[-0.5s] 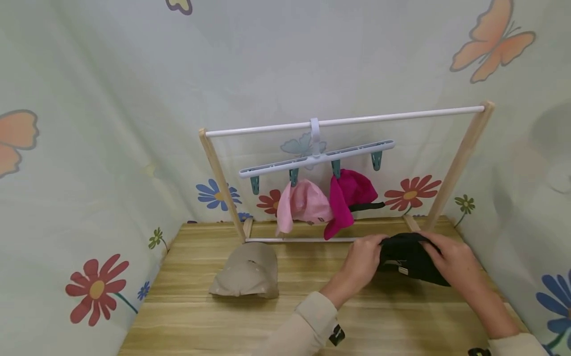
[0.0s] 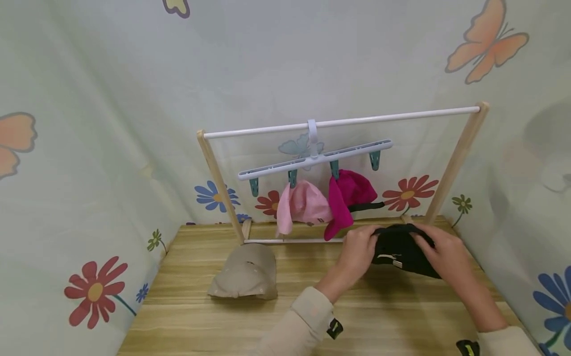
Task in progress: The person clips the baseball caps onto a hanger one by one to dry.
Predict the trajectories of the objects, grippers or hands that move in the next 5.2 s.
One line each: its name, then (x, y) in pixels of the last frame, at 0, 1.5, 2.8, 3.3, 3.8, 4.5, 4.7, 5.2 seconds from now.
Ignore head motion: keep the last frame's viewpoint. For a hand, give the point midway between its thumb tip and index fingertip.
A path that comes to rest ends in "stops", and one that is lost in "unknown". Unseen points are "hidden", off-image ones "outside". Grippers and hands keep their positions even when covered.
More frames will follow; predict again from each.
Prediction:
black baseball cap: (403, 250) (398, 233) (404, 222) stops
left hand: (381, 229) (378, 212) (382, 201) (383, 198) (382, 195) (378, 179) (376, 173) (372, 160)
right hand: (413, 229) (409, 213) (411, 197) (411, 194) (409, 192) (413, 191) stops

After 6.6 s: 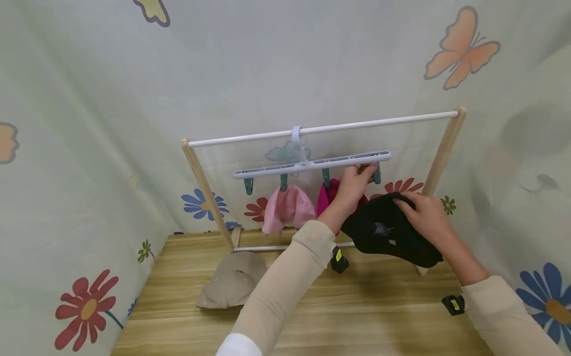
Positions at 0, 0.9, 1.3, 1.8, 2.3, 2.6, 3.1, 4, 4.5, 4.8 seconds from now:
black baseball cap: (389, 228) (386, 234) (385, 236) (382, 236) stops
left hand: (378, 163) (373, 177) (372, 179) (370, 182) (371, 182) (371, 183) (373, 185) stops
right hand: (397, 197) (392, 200) (389, 201) (386, 204) (387, 210) (388, 211) (387, 208) stops

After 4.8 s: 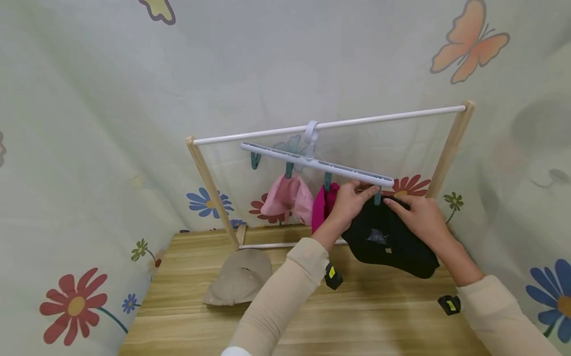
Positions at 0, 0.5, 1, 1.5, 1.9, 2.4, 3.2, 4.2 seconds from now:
black baseball cap: (388, 235) (386, 231) (384, 225) (367, 215) stops
left hand: (379, 185) (377, 185) (372, 184) (364, 186) (358, 190) (359, 200) (354, 235) (333, 261)
right hand: (390, 202) (389, 200) (394, 199) (392, 203) (392, 205) (387, 207) (374, 225) (357, 246)

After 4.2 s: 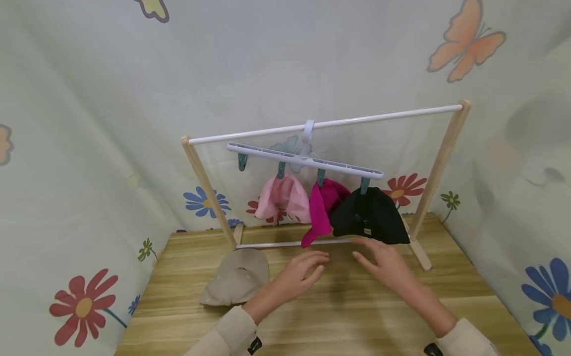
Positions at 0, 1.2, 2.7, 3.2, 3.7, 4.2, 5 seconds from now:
left hand: (331, 260) (304, 266) (280, 275) (269, 276) (258, 283) (246, 288) (235, 287)
right hand: (355, 246) (332, 266) (302, 272) (286, 277) (275, 283) (259, 286) (242, 285)

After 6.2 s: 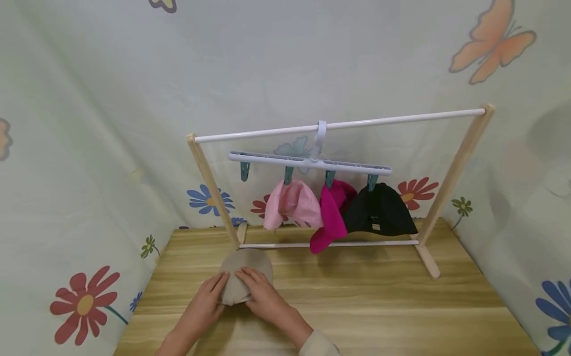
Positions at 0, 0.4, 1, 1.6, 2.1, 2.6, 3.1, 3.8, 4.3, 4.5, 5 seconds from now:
left hand: (231, 284) (230, 283) (230, 281) (228, 277) (229, 270) (230, 263) (230, 259) (230, 253) stops
right hand: (248, 282) (248, 278) (249, 275) (250, 268) (254, 264) (257, 261) (257, 259) (256, 254) stops

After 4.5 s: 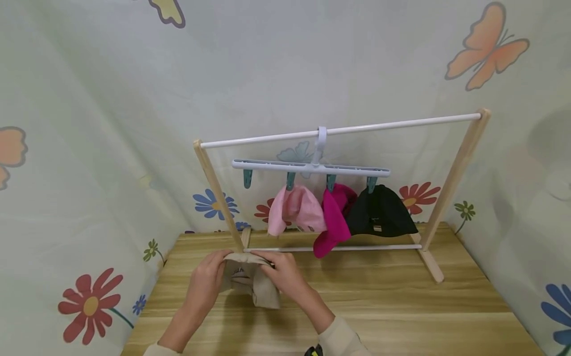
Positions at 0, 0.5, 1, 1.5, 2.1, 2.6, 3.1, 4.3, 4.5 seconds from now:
beige baseball cap: (250, 279) (248, 277) (247, 272) (243, 266) (241, 262) (238, 257) (239, 252) (234, 243) (234, 241)
left hand: (235, 254) (234, 252) (232, 247) (227, 241) (225, 236) (223, 232) (227, 227) (228, 219) (228, 218)
right hand: (260, 254) (259, 253) (257, 248) (253, 243) (253, 238) (251, 235) (251, 227) (249, 217) (249, 215)

